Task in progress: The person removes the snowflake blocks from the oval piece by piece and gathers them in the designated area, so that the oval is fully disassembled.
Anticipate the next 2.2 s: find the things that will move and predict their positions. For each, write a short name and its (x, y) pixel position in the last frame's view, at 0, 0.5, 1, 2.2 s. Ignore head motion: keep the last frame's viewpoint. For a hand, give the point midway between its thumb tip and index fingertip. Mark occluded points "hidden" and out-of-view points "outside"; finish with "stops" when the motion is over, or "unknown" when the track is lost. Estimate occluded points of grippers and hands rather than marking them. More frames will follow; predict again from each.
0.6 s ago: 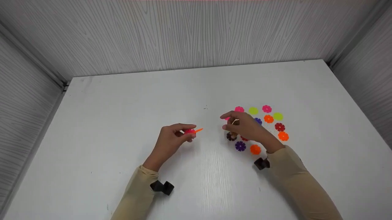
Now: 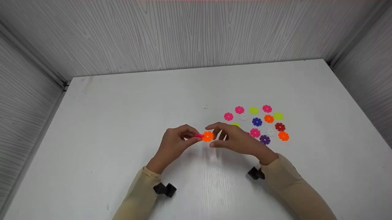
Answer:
pink snowflake block: (198, 136) (200, 136) (202, 131) (217, 124)
orange snowflake block: (208, 136) (210, 136) (229, 129) (274, 137)
left hand: (198, 135) (198, 135) (196, 131) (212, 120)
right hand: (205, 135) (204, 138) (226, 130) (268, 136)

